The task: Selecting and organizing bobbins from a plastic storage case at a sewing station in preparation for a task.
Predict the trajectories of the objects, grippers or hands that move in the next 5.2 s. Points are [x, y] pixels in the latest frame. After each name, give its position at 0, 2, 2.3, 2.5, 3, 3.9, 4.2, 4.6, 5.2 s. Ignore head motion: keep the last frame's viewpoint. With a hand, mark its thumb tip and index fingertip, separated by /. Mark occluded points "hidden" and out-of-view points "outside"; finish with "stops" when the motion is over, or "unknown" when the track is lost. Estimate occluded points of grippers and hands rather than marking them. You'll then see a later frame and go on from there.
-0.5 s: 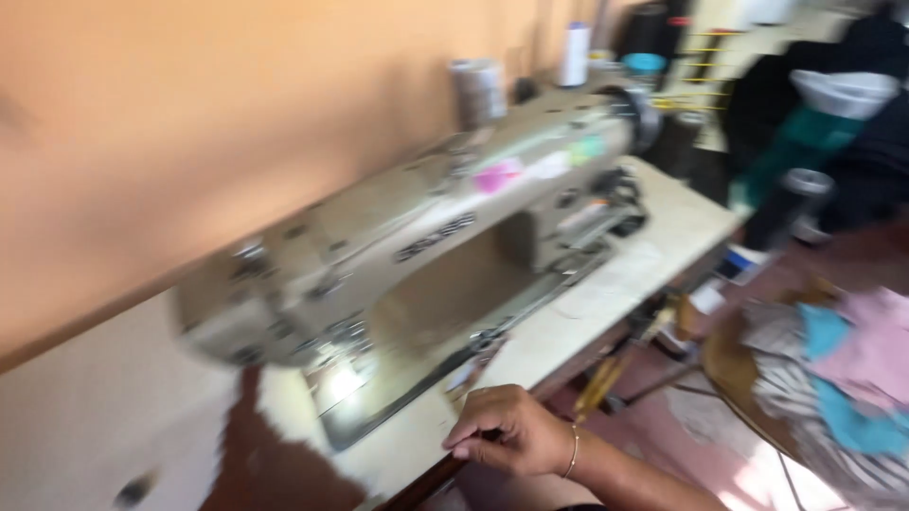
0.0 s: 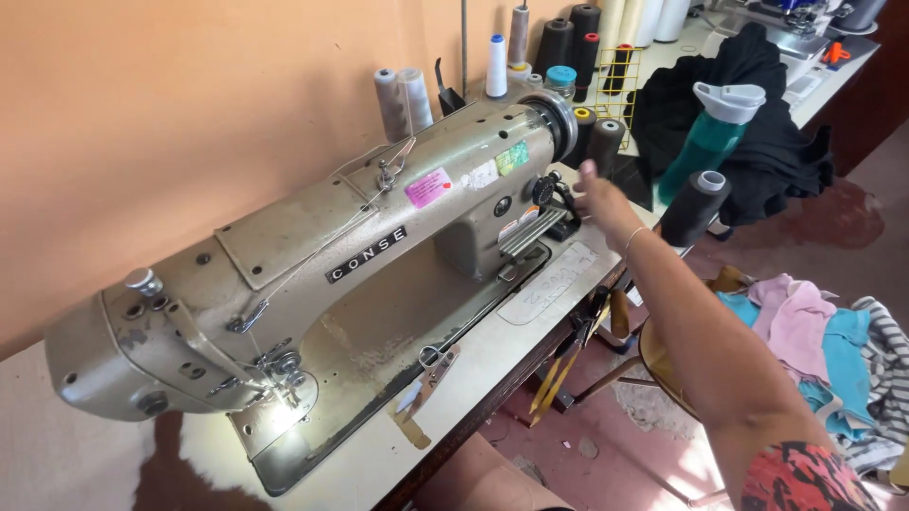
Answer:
right hand: [593, 162]/[584, 183] [633, 230]/[627, 235] [598, 193]/[592, 200] [612, 200]/[617, 207] [577, 326]/[550, 299] outside outside outside outside

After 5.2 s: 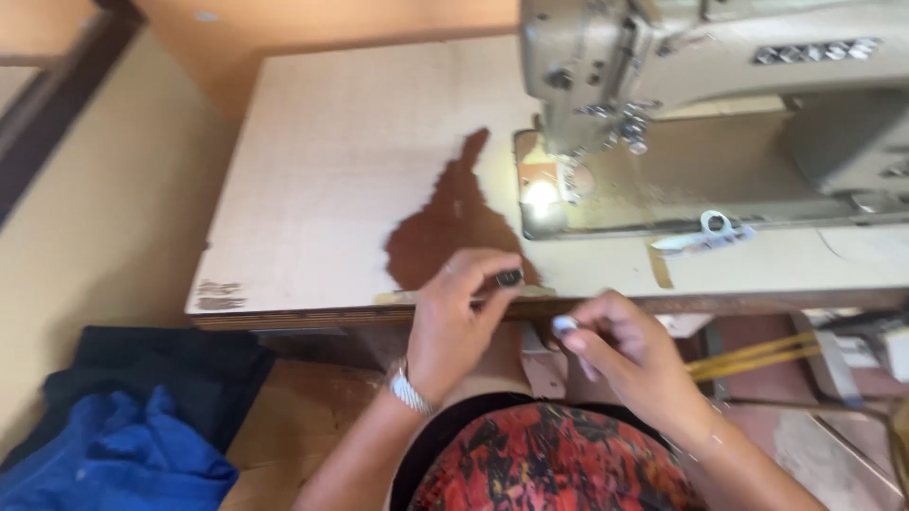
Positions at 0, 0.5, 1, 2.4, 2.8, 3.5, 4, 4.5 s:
white thread bobbin: [564, 325] [581, 332] [569, 339] hidden hidden hidden hidden hidden
dark metal bobbin case: [508, 277] [539, 307] [571, 339] hidden [525, 322] [510, 286] [514, 292] [512, 386]
silver thread snips: [704, 237] [704, 237] [704, 237] [704, 237] [704, 237] [639, 271] [549, 292] [703, 208]
left hand: [517, 286]/[518, 263] [568, 333]/[589, 311] [579, 348]/[586, 328] [578, 368]/[552, 303] [528, 330]/[524, 294] [510, 283]/[522, 274] [514, 290]/[527, 275] [513, 382]/[524, 370]
right hand: [570, 337]/[570, 339] [584, 339]/[594, 340] [599, 346]/[609, 349] [581, 300]/[578, 309] [671, 272]/[675, 240] [635, 289]/[638, 291] [538, 299]/[542, 284] [704, 231]/[713, 202]

